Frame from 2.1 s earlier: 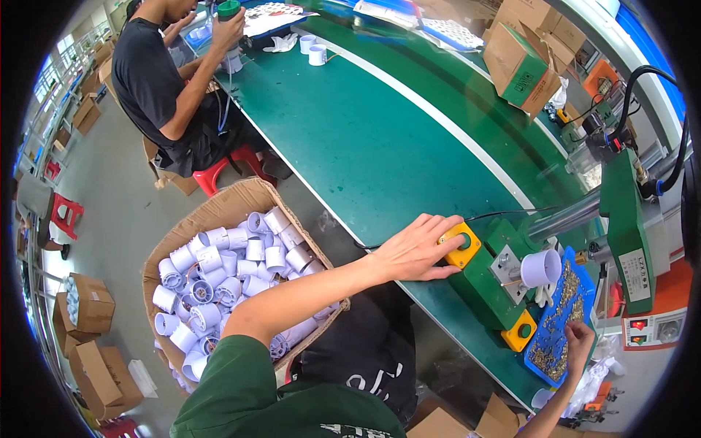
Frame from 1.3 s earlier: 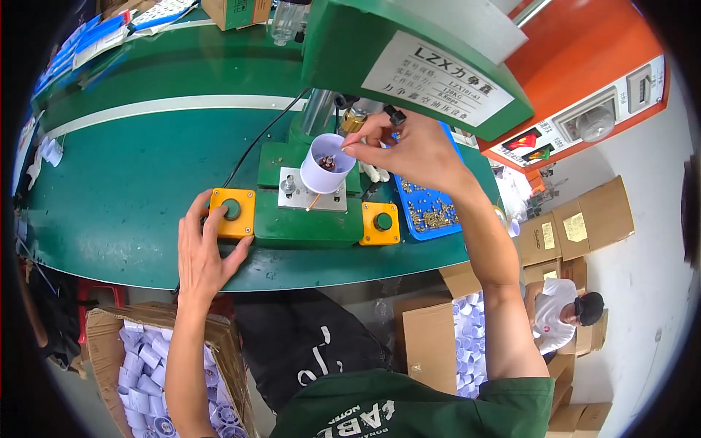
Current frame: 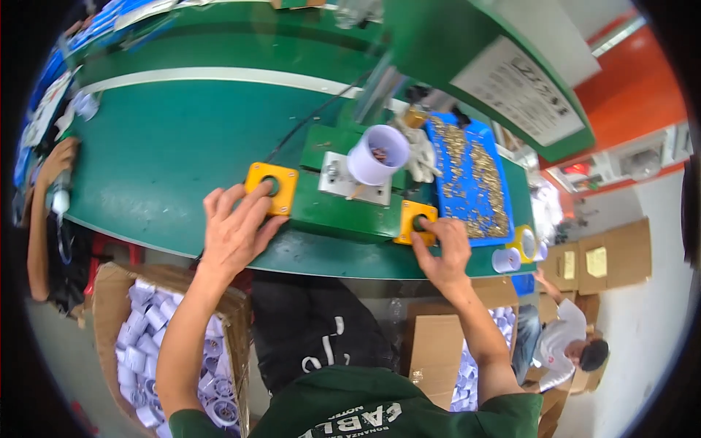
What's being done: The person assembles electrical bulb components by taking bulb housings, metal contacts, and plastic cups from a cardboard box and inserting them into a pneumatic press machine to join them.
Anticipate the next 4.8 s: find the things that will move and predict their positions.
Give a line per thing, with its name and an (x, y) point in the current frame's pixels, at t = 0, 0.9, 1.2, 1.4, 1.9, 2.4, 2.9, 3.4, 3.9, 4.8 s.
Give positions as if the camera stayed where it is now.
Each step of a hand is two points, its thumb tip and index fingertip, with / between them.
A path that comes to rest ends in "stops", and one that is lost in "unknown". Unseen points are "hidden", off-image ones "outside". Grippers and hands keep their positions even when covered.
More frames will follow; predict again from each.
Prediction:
white plastic bulb housing cup: (378, 154) (378, 154) (384, 152) (366, 132) (151, 165) stops
white plastic bulb housing cup: hidden hidden hidden hidden hidden hidden (115, 288) (352, 139) (358, 126) (370, 121)
left hand: (277, 218)/(270, 200) (354, 198)/(321, 126) (392, 180)/(372, 122) (374, 159)/(344, 109) (141, 183)/(118, 172) (163, 300)/(137, 285) (106, 288)/(105, 283) (307, 105)/(334, 108) (323, 89)/(333, 86) (341, 92)/(335, 66)
right hand: (416, 235)/(427, 224) (424, 230)/(438, 221) (423, 231)/(438, 223) (426, 231)/(439, 223) (430, 230)/(439, 222) (434, 228)/(442, 219) (427, 231)/(437, 222) (420, 231)/(435, 225) stops

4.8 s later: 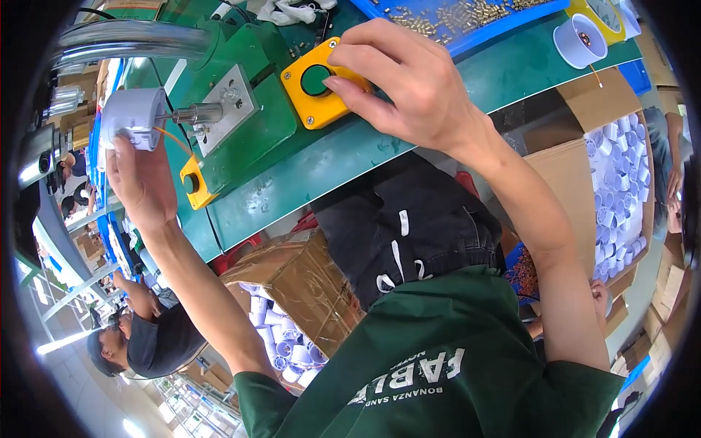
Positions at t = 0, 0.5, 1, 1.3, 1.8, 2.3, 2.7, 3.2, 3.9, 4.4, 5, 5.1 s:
white plastic bulb housing cup: (134, 118) (142, 120) (163, 119) (163, 119) (163, 119) (149, 126) (213, 209) (276, 208) (277, 209) (273, 203) (276, 209) (274, 210)
left hand: (109, 141)/(118, 102) (163, 129)/(135, 96) (215, 171)/(182, 162) (215, 196)/(189, 192) (224, 186)/(189, 184) (188, 100)/(157, 96) (269, 185)/(186, 190) (301, 192)/(251, 196) (299, 192)/(251, 194) (302, 187)/(252, 186) (315, 189)/(257, 185) (317, 190)/(256, 187)
right hand: (337, 85)/(343, 68) (342, 100)/(337, 79) (350, 98)/(341, 76) (359, 100)/(347, 78) (370, 96)/(354, 73) (375, 91)/(359, 71) (356, 114)/(334, 98) (297, 213)/(305, 194) (293, 214)/(300, 196) (296, 213)/(299, 204) (293, 218)/(289, 210) (296, 218)/(288, 211)

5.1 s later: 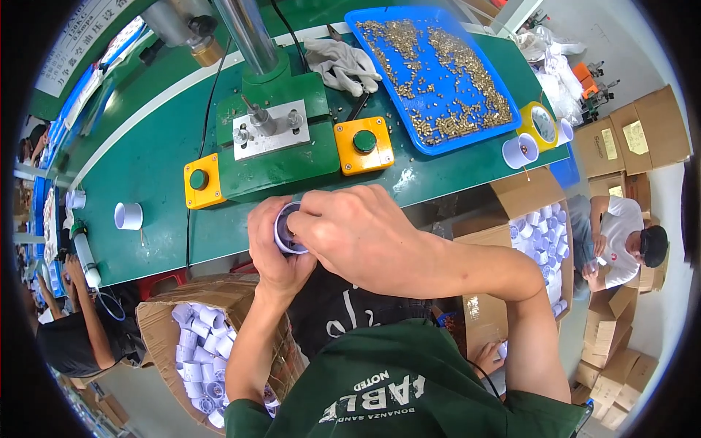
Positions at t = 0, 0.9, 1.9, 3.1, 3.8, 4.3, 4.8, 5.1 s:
white plastic bulb housing cup: (289, 228) (283, 233) (277, 228) (207, 174) (204, 93) (221, 85) (221, 80) (216, 80)
left hand: (318, 224)/(283, 202) (309, 223)/(280, 205) (300, 217)/(275, 201) (217, 173)/(193, 155) (165, 92)/(203, 73) (189, 64)/(212, 62) (188, 52)/(205, 54) (182, 54)/(200, 54)
right hand: (314, 237)/(312, 228) (307, 239)/(304, 235) (293, 233)/(293, 229) (391, 154)/(392, 146) (400, 137)/(402, 133) (395, 139)/(399, 135) (406, 137)/(408, 132) (406, 138)/(408, 132)

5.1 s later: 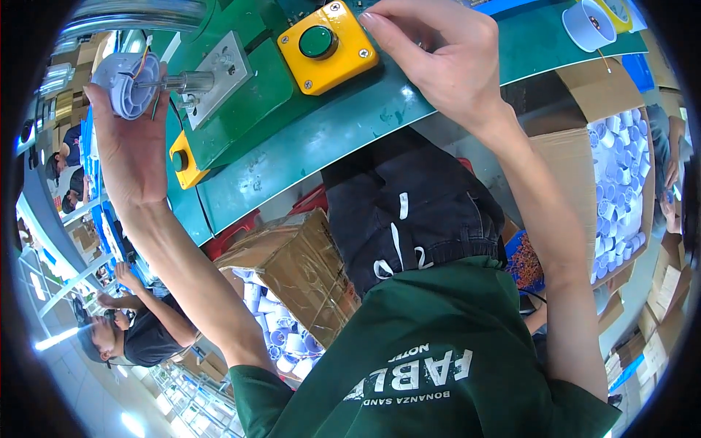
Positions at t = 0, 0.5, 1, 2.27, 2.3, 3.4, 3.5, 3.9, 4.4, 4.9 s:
white plastic bulb housing cup: (127, 84) (126, 88) (151, 87) stops
small brass contact pin: hidden hidden hidden hidden hidden (171, 39) (183, 48) (180, 49) (182, 52) hidden
left hand: (87, 94)/(121, 63) (154, 78)/(109, 79) (212, 154)/(176, 151) (225, 163)/(184, 167) (226, 163)/(184, 167) (241, 156)/(198, 159) (244, 155)/(199, 158) (244, 155)/(199, 158) (244, 153)/(202, 156) (242, 158)/(204, 162)
right hand: (385, 17)/(388, 8) (374, 26)/(378, 17) (363, 66)/(349, 32) outside outside (181, 30)/(176, 24) (185, 35)/(172, 21) (173, 42)/(156, 25) (180, 48)/(153, 26) (375, 58)/(352, 40)

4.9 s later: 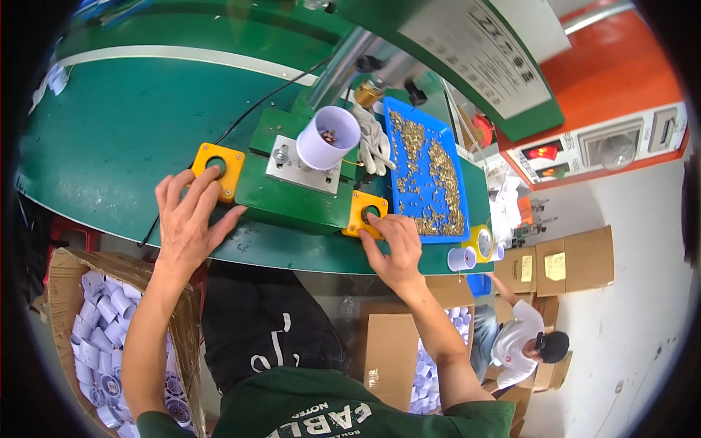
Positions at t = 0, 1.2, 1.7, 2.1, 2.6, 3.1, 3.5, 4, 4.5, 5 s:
white plastic bulb housing cup: (328, 138) (332, 126) (129, 107) (88, 156) stops
white plastic bulb housing cup: hidden hidden hidden hidden hidden (86, 282) (155, 148) (253, 162) (281, 128) (328, 110)
left hand: (231, 210)/(217, 183) (330, 164)/(317, 101) (144, 115)/(119, 102) (58, 202)/(47, 205) (126, 316)/(109, 294) (61, 287)/(84, 258) (115, 129)/(157, 128) (210, 136)/(231, 137) (250, 89)/(257, 94) (297, 70)/(298, 72)
right hand: (364, 230)/(374, 219) (356, 224)/(381, 208) (359, 225)/(380, 209) (379, 220)/(393, 203) (377, 219)/(390, 203) (376, 220)/(386, 206) (364, 225)/(381, 212) (245, 229)/(253, 225) (350, 143)/(349, 138) (384, 225)/(385, 225)

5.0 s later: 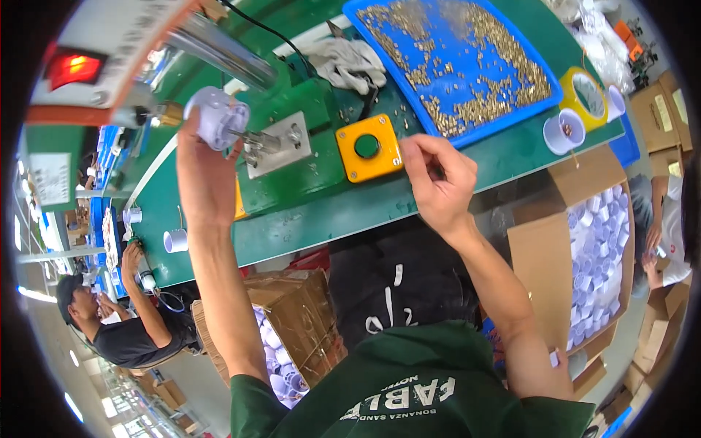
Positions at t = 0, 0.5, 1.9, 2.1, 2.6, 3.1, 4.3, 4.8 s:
white plastic bulb housing cup: (217, 118) (215, 120) (232, 132) stops
small brass contact pin: hidden hidden hidden hidden hidden hidden (329, 63) (246, 114)
left hand: (187, 115)/(207, 99) (176, 110)/(194, 95) (249, 139)/(210, 111) (247, 188)/(216, 170) (243, 209)/(221, 198) (248, 211)/(222, 200) (256, 211)/(230, 199) (261, 212)/(233, 198)
right hand: (403, 144)/(407, 143) (395, 144)/(400, 143) (388, 151)/(390, 143) (385, 158)/(383, 144) (377, 159)/(376, 141) (458, 88)/(463, 81) (337, 66)/(334, 59) (246, 109)/(253, 92)

